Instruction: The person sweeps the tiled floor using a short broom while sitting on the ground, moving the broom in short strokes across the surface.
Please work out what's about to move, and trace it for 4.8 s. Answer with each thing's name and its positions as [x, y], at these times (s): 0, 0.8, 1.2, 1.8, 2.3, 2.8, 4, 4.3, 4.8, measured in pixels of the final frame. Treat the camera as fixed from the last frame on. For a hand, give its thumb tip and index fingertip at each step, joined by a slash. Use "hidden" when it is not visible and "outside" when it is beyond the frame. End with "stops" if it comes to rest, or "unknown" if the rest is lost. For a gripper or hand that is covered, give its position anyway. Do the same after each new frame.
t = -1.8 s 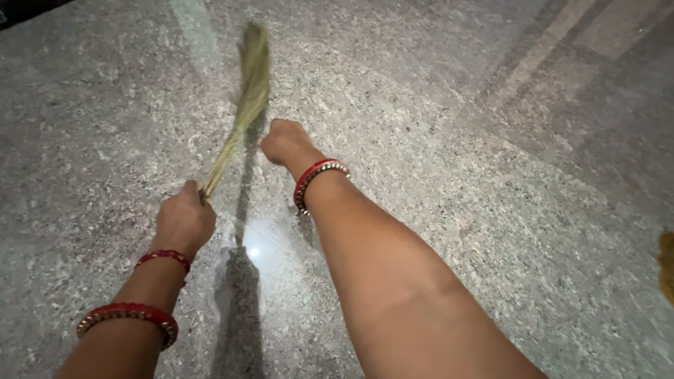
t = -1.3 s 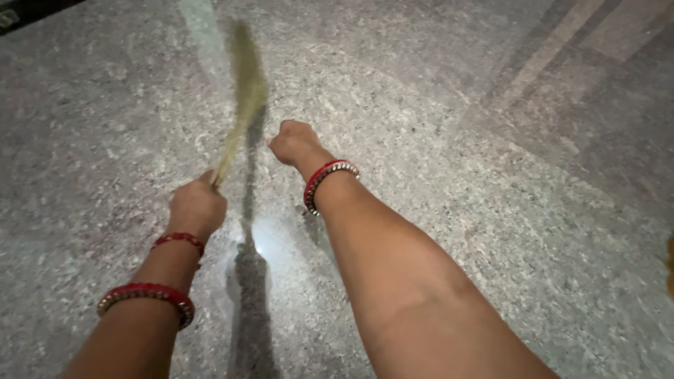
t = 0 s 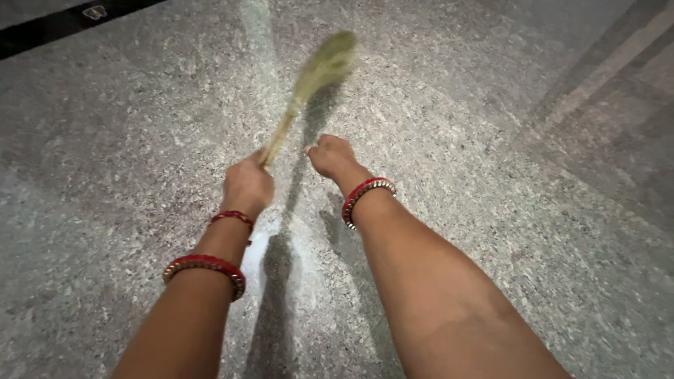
short grass broom: [277, 139] [248, 130] [206, 134] [256, 141] [232, 150] [241, 140] [241, 124] [262, 103] [309, 98]
left hand: [258, 169]/[264, 149] [244, 150]/[254, 154] [227, 149]/[229, 144] [224, 160]/[218, 164] [233, 174]/[191, 156] [255, 167]/[211, 155] [219, 168]/[203, 155] [254, 146]/[237, 135] [281, 127]/[266, 116]
right hand: [304, 147]/[319, 148] [246, 145]/[244, 155] [222, 143]/[216, 156] [269, 161]/[277, 162] [264, 170]/[264, 168] [271, 161]/[282, 159] [242, 142]/[251, 147] [268, 122]/[272, 126] [309, 122]/[311, 126]

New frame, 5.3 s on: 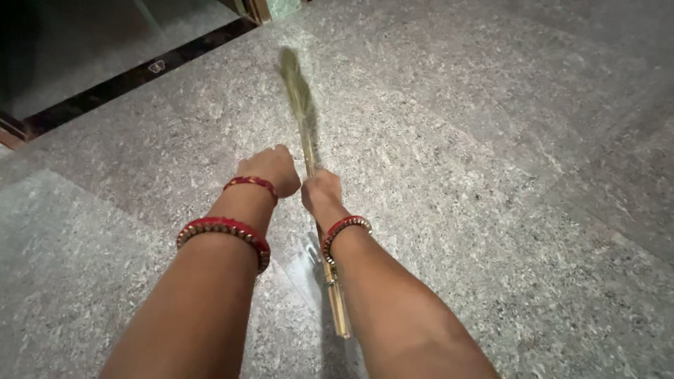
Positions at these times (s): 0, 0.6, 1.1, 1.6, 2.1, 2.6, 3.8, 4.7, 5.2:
short grass broom: [310, 156] [366, 157] [338, 161] [328, 158] [339, 148] [355, 148] [363, 151] [426, 145] [454, 159]
left hand: [291, 176]/[279, 164] [303, 189]/[297, 175] [320, 191]/[314, 176] [323, 184]/[318, 170] [312, 180]/[307, 166] [298, 177]/[295, 166] [297, 176]/[297, 165] [338, 174]/[336, 163] [369, 184]/[367, 171]
right hand: [307, 181]/[313, 183] [363, 176]/[374, 180] [352, 180]/[357, 181] [342, 174]/[351, 176] [342, 164]/[351, 168] [356, 169]/[364, 173] [368, 172]/[374, 178] [425, 168]/[431, 175] [454, 188]/[459, 193]

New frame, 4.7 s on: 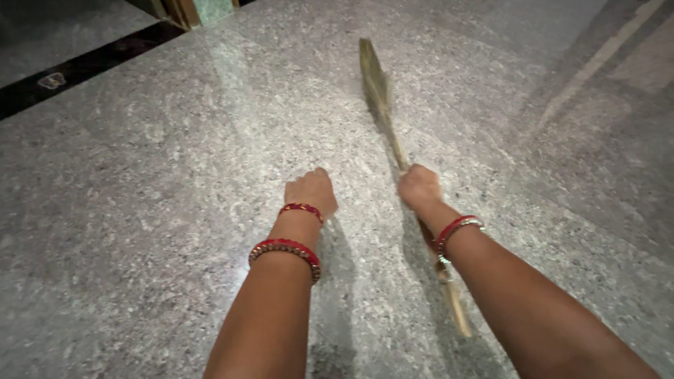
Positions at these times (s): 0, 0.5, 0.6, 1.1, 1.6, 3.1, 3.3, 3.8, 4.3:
short grass broom: [398, 152] [423, 162] [442, 162] [431, 163] [423, 166] [479, 166] [453, 159] [487, 154] [444, 141]
left hand: [324, 192]/[317, 181] [358, 199]/[350, 185] [358, 197]/[351, 183] [384, 200]/[376, 184] [408, 196]/[401, 179] [427, 186]/[418, 171] [429, 189]/[422, 173] [433, 168]/[429, 163] [394, 154]/[390, 145]
right hand: [401, 174]/[406, 180] [428, 190]/[431, 194] [444, 185]/[448, 191] [441, 186]/[442, 189] [432, 188]/[435, 190] [482, 188]/[485, 192] [472, 182]/[469, 185] [494, 182]/[494, 186] [453, 164]/[452, 166]

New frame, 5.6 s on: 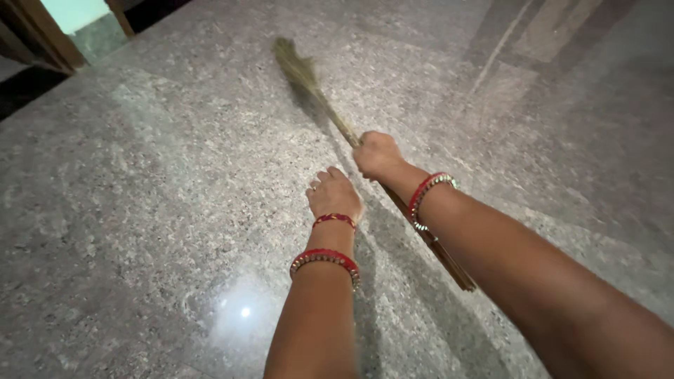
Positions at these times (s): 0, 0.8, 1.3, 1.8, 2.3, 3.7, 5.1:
short grass broom: [347, 131] [326, 159] [356, 147] [369, 142] [374, 151] [411, 131] [432, 132]
left hand: [347, 195]/[327, 172] [332, 195]/[317, 173] [347, 193]/[334, 172] [341, 195]/[328, 177] [349, 193]/[335, 171] [385, 182]/[374, 163] [399, 166]/[387, 150]
right hand: [359, 150]/[363, 160] [341, 177]/[345, 178] [369, 165]/[372, 169] [378, 163]/[383, 166] [398, 173]/[392, 174] [420, 153]/[420, 157] [445, 152]/[443, 156]

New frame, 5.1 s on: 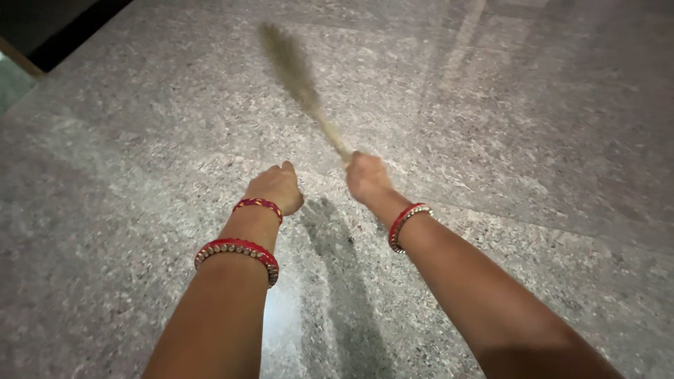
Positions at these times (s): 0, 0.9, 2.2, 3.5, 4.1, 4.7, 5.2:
short grass broom: [337, 142] [306, 149] [310, 124] [234, 127] [275, 106] [312, 94] [318, 102]
left hand: [294, 192]/[284, 174] [285, 180]/[281, 163] [308, 163]/[298, 152] [220, 168]/[212, 156] [246, 163]/[235, 149] [266, 149]/[258, 137] [279, 146]/[270, 134]
right hand: [353, 163]/[357, 166] [323, 170]/[329, 169] [321, 144]/[331, 146] [252, 144]/[262, 145] [286, 129]/[294, 130] [320, 117]/[323, 120] [327, 125]/[333, 127]

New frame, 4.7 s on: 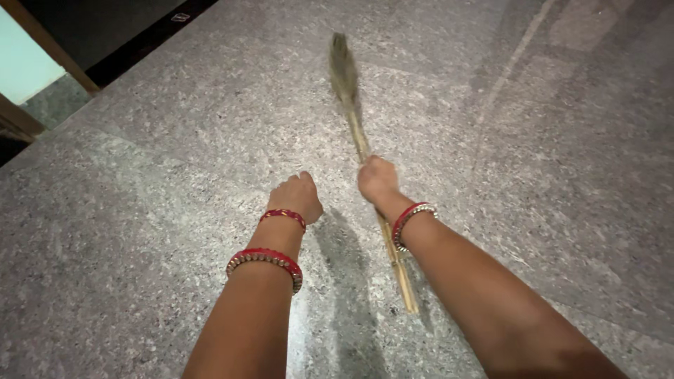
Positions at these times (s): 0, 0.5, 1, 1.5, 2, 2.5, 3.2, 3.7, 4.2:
short grass broom: [360, 142] [365, 149] [356, 149] [356, 151] [417, 141] [433, 138] [387, 132] [380, 129] [380, 131]
left hand: [309, 200]/[301, 184] [323, 199]/[315, 184] [336, 193]/[329, 179] [341, 174]/[336, 155] [368, 181]/[358, 163] [374, 171]/[368, 156] [346, 158]/[340, 141] [351, 154]/[343, 142] [350, 152]/[340, 142]
right hand: [366, 167]/[368, 168] [371, 174]/[377, 176] [367, 171]/[369, 173] [367, 175]/[365, 177] [417, 164]/[421, 168] [434, 162]/[439, 167] [391, 152]/[396, 157] stops

